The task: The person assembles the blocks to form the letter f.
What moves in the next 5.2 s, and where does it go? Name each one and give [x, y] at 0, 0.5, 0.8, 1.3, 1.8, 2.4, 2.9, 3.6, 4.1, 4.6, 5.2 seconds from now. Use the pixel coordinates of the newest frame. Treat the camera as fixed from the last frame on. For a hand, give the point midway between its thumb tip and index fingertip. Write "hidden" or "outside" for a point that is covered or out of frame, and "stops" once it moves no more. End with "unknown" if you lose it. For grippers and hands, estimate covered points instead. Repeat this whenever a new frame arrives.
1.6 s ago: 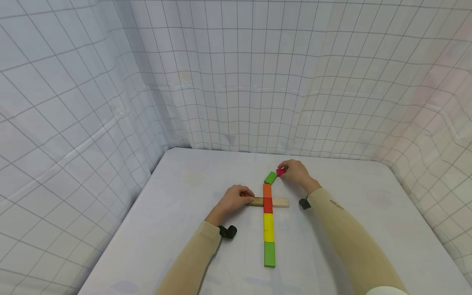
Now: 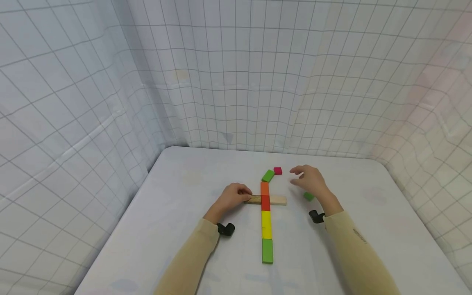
small light green square block: [308, 196] [308, 196] [308, 196] [308, 194] [309, 194] [310, 194] [310, 194] [310, 193] [310, 190] [309, 186] [305, 181]
right hand: [283, 177] [292, 184] [298, 187] [299, 192] [299, 196] [299, 196] [299, 195] [300, 195] [300, 191] [300, 186] [297, 182]

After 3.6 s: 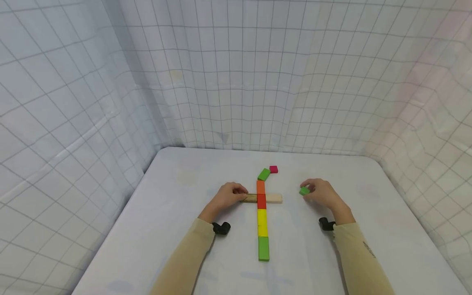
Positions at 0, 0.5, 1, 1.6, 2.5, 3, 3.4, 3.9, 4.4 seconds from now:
small light green square block: [305, 191] [305, 188] [303, 184] [300, 179] [293, 174] [289, 170] [287, 170] [284, 170] [282, 170]
right hand: [295, 193] [295, 189] [295, 184] [292, 180] [285, 173] [282, 170] [279, 170] [276, 170] [275, 170]

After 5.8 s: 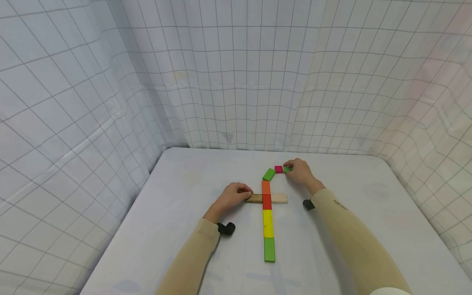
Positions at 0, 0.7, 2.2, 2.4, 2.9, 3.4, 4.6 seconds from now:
right hand: [278, 169] [279, 169] [300, 177] [305, 181] [319, 195] [328, 208] [341, 230]

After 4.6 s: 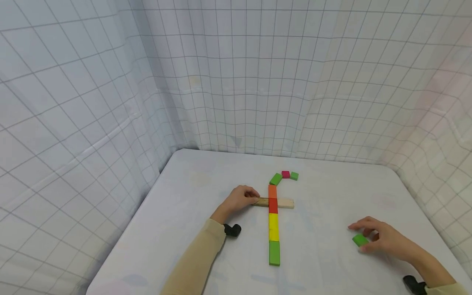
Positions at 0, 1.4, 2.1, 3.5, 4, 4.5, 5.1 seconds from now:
small green square block: [360, 240] [352, 226] [341, 212] [316, 182] [309, 180] [305, 179] [302, 178]
right hand: [347, 236] [341, 226] [330, 213] [306, 183] [299, 182] [295, 180] [294, 180]

